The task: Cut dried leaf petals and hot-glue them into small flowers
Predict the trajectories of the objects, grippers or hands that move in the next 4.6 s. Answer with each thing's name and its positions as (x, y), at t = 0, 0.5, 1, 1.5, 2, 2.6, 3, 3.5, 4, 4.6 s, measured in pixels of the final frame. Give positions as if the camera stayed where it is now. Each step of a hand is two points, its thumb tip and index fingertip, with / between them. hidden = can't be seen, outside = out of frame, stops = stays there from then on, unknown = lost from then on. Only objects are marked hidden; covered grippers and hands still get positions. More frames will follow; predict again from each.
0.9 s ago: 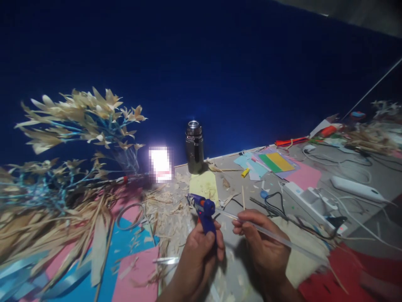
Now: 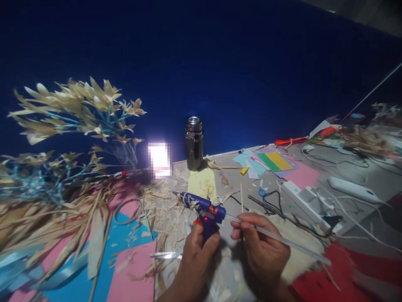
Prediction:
blue hot glue gun: (206, 210) (207, 211) (211, 216) (212, 216) (217, 216) (221, 207) (227, 208) (223, 211) (220, 216) (233, 205)
left hand: (218, 235)/(216, 230) (216, 235)/(218, 233) (218, 240)/(218, 234) (220, 239)/(222, 236) (228, 241)/(230, 228) (221, 250)/(222, 227) (195, 211)/(194, 208) (193, 212)/(193, 227) (192, 212)/(192, 213) (186, 237)/(185, 240)
right hand: (241, 222)/(239, 220) (238, 222)/(239, 223) (237, 227)/(239, 228) (238, 227)/(239, 229) (237, 225)/(242, 228) (219, 218)/(216, 222) (223, 220)/(218, 219) (220, 225)/(216, 220) (218, 231)/(214, 225) (229, 217)/(227, 215)

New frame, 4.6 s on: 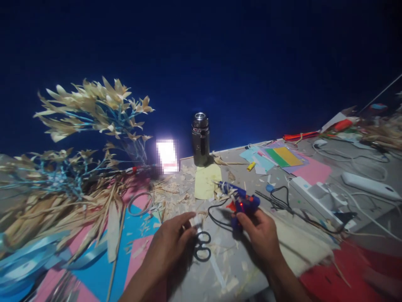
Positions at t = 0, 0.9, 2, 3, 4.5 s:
blue hot glue gun: (240, 199) (268, 147) (254, 155) (235, 174) (219, 185)
long translucent glue stick: hidden hidden hidden (266, 167) (248, 177)
wooden skewer: (245, 188) (245, 188) (245, 188) hidden (196, 205)
left hand: (194, 229)/(194, 231) (185, 224)/(180, 236) (146, 241)/(134, 265) (234, 250)/(231, 264) (198, 232)/(199, 248)
right hand: (236, 211)/(234, 209) (262, 155)/(261, 154) (250, 162)/(251, 161) (243, 185)/(235, 180) (220, 194)/(220, 194)

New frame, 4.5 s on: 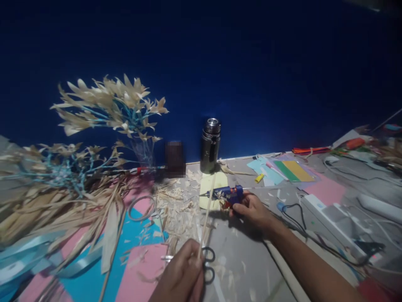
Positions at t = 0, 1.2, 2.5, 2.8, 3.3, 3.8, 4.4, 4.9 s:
blue hot glue gun: (229, 195) (238, 183) (234, 183) (232, 186) (230, 185) (230, 186) (227, 186) (227, 187)
long translucent glue stick: (261, 190) (268, 174) (264, 178) (262, 181) hidden hidden (260, 186) (259, 188)
wooden skewer: (207, 216) (222, 264) (230, 264) stops
thin wire stem: hidden hidden (206, 208) (231, 209) (232, 212) (225, 204) (222, 192) (215, 190)
left hand: (206, 247)/(205, 267) (214, 257)/(214, 269) (206, 211)/(202, 208) (233, 212)/(231, 211) (236, 216)/(234, 218) (225, 207)/(225, 216) (223, 194)/(225, 201) (214, 193)/(216, 200)
right hand: (230, 205)/(229, 205) (240, 189)/(239, 191) (232, 197)/(232, 190) (230, 203)/(230, 190) (229, 206)/(229, 192) (228, 202)/(227, 192) (229, 203)/(225, 196) (227, 204)/(223, 195)

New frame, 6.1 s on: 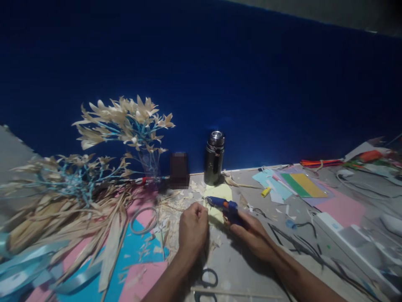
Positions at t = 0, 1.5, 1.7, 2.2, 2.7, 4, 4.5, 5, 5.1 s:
long translucent glue stick: hidden (263, 210) (263, 210) (265, 214) (270, 219) (261, 200) (258, 195) stops
thin wire stem: (205, 202) (221, 208) (223, 210) (208, 203) (210, 205) (201, 205) (210, 206) stops
left hand: (204, 210)/(205, 219) (219, 212)/(221, 220) (222, 214)/(225, 223) (208, 207)/(209, 216) (210, 208)/(211, 216) (192, 204)/(196, 206) (200, 201)/(202, 208) (203, 202)/(205, 210) (202, 202)/(205, 209)
right hand: (231, 227)/(225, 214) (229, 227)/(226, 216) (229, 230)/(225, 216) (229, 232)/(224, 219) (228, 234)/(224, 218) (232, 227)/(226, 224) (234, 224)/(230, 229) (235, 222)/(233, 229) (235, 222)/(233, 229)

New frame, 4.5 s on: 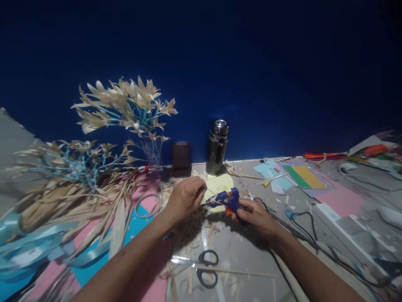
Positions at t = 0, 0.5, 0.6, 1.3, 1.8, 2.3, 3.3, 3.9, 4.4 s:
blue hot glue gun: (227, 200) (230, 200) (230, 201) (229, 198) (230, 196) (230, 196) (248, 182) (256, 179) (246, 184)
long translucent glue stick: (261, 184) (259, 182) (259, 182) (256, 181) (261, 180) (262, 179) (284, 177) (284, 173) hidden
thin wire stem: (212, 193) (214, 195) (214, 194) (209, 200) (213, 210) (211, 204) hidden (212, 210) hidden
left hand: (202, 189)/(204, 195) (205, 190)/(208, 197) (205, 190)/(208, 196) (199, 195)/(201, 203) (205, 210)/(205, 220) (202, 203)/(202, 214) (199, 226)/(201, 239) (202, 211)/(208, 214) (212, 191)/(214, 195)
right hand: (236, 210)/(231, 215) (237, 208)/(234, 215) (237, 209)/(234, 215) (239, 205)/(236, 212) (239, 202)/(237, 211) (239, 203)/(237, 210) (252, 190)/(252, 197) (260, 187)/(255, 187) (251, 191)/(246, 191)

